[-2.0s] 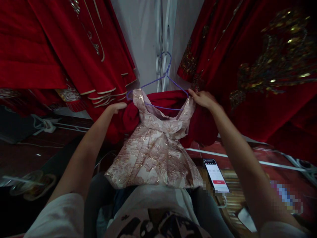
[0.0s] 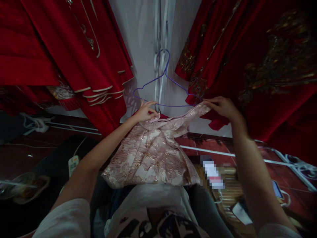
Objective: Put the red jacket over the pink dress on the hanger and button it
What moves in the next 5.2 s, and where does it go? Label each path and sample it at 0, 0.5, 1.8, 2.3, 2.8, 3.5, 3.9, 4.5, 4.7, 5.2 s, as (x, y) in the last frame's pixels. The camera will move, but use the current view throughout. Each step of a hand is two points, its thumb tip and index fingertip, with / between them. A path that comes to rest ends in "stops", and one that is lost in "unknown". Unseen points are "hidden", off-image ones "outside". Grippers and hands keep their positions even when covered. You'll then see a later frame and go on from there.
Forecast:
red jacket: (130, 124) (130, 124) (130, 124) (130, 124) hidden hidden (129, 128) (128, 128) (127, 128) (122, 112)
left hand: (157, 115)/(158, 114) (156, 116)/(157, 116) (125, 99)/(127, 101) (131, 93)/(135, 97) unknown
right hand: (205, 102)/(202, 102) (209, 101)/(205, 101) (192, 87)/(189, 91) stops

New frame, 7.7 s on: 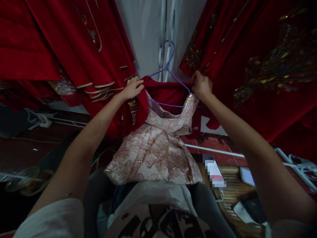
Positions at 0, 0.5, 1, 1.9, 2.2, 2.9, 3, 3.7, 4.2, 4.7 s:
red jacket: (158, 93) (168, 95) (162, 106) stops
purple wire hanger: (166, 76) (170, 68) stops
left hand: (144, 85)/(144, 88) (149, 91)/(148, 91) (160, 97)/(161, 99) (161, 110)/(159, 107) (162, 109)/(160, 106) (161, 108)/(161, 106) (161, 108)/(161, 106) (158, 121)/(160, 122) (151, 116)/(147, 115) (148, 114)/(146, 110)
right hand: (194, 85)/(193, 79) (197, 94)/(201, 95) (160, 99)/(158, 101) (165, 107)/(165, 103) (164, 106)/(166, 105) (161, 107)/(164, 103) (162, 108)/(165, 102) (168, 117)/(171, 112) (153, 118)/(156, 115) (152, 112)/(153, 110)

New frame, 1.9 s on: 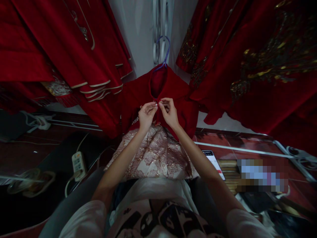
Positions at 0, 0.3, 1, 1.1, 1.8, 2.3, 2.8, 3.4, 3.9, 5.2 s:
left hand: (158, 107)/(155, 104) (159, 107)/(157, 104) (158, 105)/(158, 104) (157, 105)/(157, 103) (155, 119)/(157, 120) (148, 114)/(145, 113) (146, 112)/(143, 108) (145, 111)/(144, 109) (141, 114)/(141, 111) (146, 125)/(144, 121)
right hand: (161, 104)/(162, 101) (160, 103)/(162, 102) (158, 104)/(161, 101) (158, 106)/(161, 99) (165, 115)/(168, 110) (150, 116)/(153, 112) (149, 110)/(150, 108) (148, 108)/(148, 108) (151, 110)/(149, 110) (148, 125)/(152, 124)

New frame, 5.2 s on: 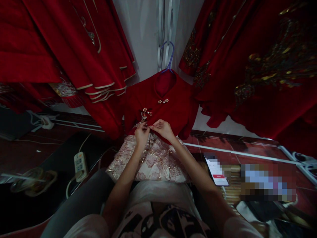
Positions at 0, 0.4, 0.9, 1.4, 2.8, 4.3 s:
left hand: (148, 127)/(147, 123) (148, 126)/(145, 124) (148, 127)/(147, 124) (144, 129)/(142, 124) (148, 114)/(148, 114) (165, 102)/(167, 101)
right hand: (151, 127)/(154, 126) (149, 124)/(152, 124) (150, 124)/(151, 124) (156, 127)/(156, 125) (161, 133)/(159, 130) (168, 129)/(165, 128)

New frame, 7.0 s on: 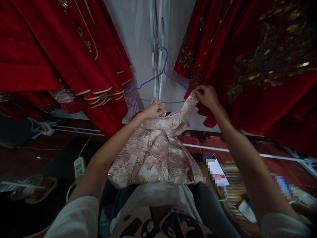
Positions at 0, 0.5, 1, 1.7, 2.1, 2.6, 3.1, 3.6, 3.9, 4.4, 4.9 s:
red jacket: (136, 117) (136, 117) (136, 117) (136, 117) (136, 117) (136, 117) (136, 117) (129, 129) (128, 130) (128, 130) (131, 125)
left hand: (166, 112)/(164, 114) (165, 111)/(164, 113) (169, 107)/(168, 111) (125, 98)/(128, 102) (135, 85)/(136, 91) (123, 94)/(126, 100) (131, 87)/(133, 95) (139, 124)/(140, 121) (135, 124)/(132, 124) (135, 122)/(137, 120) unknown
right hand: (195, 92)/(193, 92) (206, 94)/(204, 95) (191, 83)/(190, 83) (191, 83)/(190, 84) stops

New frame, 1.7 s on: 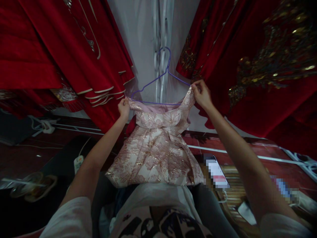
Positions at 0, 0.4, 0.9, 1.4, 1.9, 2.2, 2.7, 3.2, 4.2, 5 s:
red jacket: (131, 126) (131, 126) (131, 126) (131, 126) (130, 129) (129, 130) (129, 129) (132, 125) (141, 110) (140, 103)
left hand: (126, 98)/(129, 102) (136, 85)/(138, 91) (125, 94)/(127, 100) (132, 86)/(134, 95) (140, 124)/(140, 121) (136, 124)/(133, 124) (136, 121)/(138, 120) unknown
right hand: (193, 84)/(191, 85) (193, 85)/(192, 85) (193, 85)/(191, 85) (192, 86)/(191, 87) (192, 86)/(190, 87) (192, 86)/(190, 86) (192, 86)/(190, 87) (192, 86)/(191, 87) (192, 86)/(190, 87) (165, 102)/(163, 105)

